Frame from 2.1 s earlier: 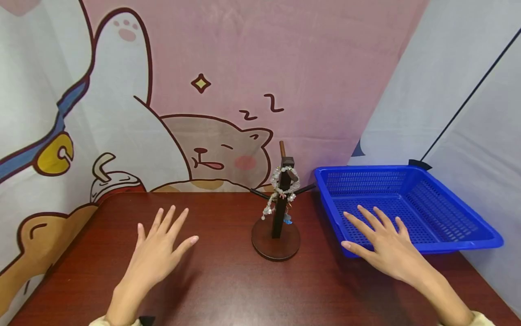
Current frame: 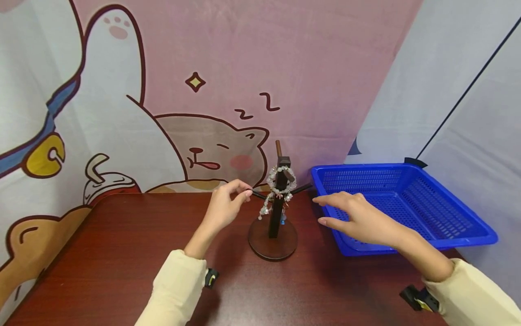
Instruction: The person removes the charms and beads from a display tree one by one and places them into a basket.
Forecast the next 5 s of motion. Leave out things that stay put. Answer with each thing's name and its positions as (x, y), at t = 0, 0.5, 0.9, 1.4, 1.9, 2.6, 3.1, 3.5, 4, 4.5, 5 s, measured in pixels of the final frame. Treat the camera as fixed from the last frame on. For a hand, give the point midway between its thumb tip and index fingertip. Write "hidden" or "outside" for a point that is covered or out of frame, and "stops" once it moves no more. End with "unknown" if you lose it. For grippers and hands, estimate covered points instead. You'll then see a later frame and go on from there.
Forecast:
white bead bracelet with pink charm: (282, 182) (282, 182) (282, 182) (282, 182) (284, 182) (291, 186) (290, 204) (296, 204) (321, 210) (351, 217) (362, 230)
right hand: (323, 211) (306, 186) (301, 179) (299, 179) (303, 180) (311, 186) (308, 194) (315, 196) (340, 202) (369, 212) (379, 225)

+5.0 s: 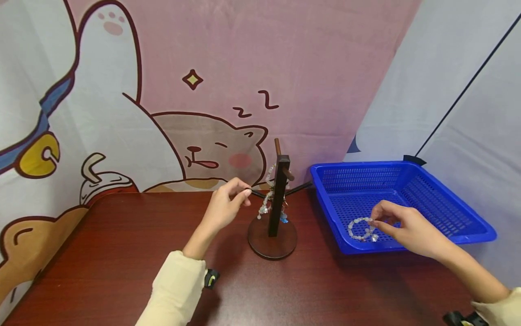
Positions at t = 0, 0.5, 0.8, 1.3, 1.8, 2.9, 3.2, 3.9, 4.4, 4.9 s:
right hand: (379, 224) (375, 230) (369, 226) (354, 215) (331, 212) (296, 211) (293, 210) (291, 210) (296, 212) (300, 212)

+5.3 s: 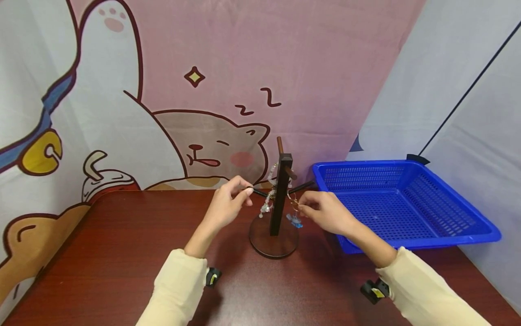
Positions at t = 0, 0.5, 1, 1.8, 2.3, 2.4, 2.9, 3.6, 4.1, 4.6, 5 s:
blue fish keychain with gold ring: (294, 210) (297, 208) (303, 204) (316, 198) (324, 196) (328, 198) (344, 201) (361, 225) hidden hidden hidden
right hand: (305, 211) (310, 209) (317, 206) (330, 198) (338, 195) (340, 194) (357, 199) (374, 221) (373, 222) (356, 208) (336, 195)

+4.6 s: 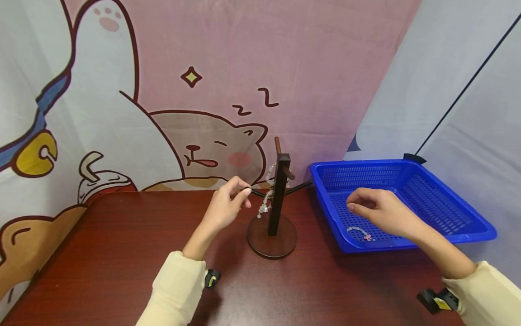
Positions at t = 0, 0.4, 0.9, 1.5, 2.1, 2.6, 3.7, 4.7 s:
left hand: (256, 190) (255, 190) (256, 190) (256, 190) (255, 190) (248, 188) (262, 187) (264, 178)
right hand: (353, 207) (334, 195) (314, 186) (308, 189) (308, 190) (308, 191) (305, 202) (301, 205)

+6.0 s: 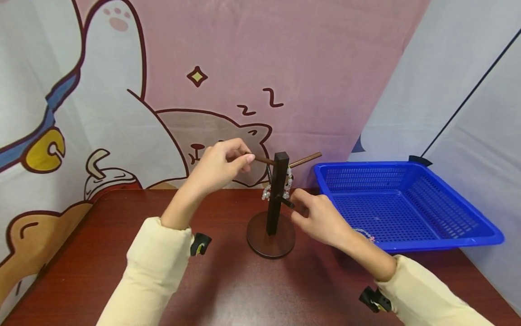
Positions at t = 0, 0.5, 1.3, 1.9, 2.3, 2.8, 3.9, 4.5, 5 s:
pale bead bracelet with silver charms: (289, 182) (289, 182) (288, 181) (290, 181) (293, 179) (297, 175) (317, 166) (325, 175) (331, 178)
right hand: (299, 211) (301, 197) (295, 184) (300, 180) (303, 178) (311, 175) (333, 167) (340, 165) (345, 169)

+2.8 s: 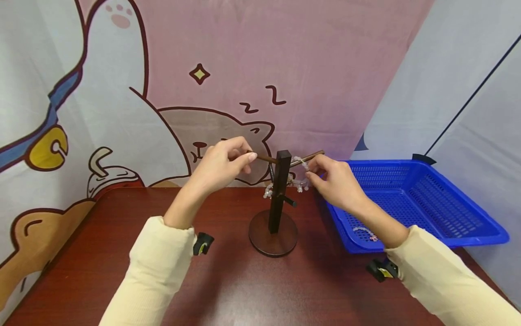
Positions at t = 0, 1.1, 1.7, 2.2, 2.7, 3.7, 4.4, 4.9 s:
pale bead bracelet with silver charms: (300, 174) (320, 165) (328, 173) (334, 177) (348, 187) (367, 226) (364, 233) (364, 233)
right hand: (314, 173) (336, 165) (343, 163) (348, 167) (362, 178) (380, 219) (365, 207) (342, 186)

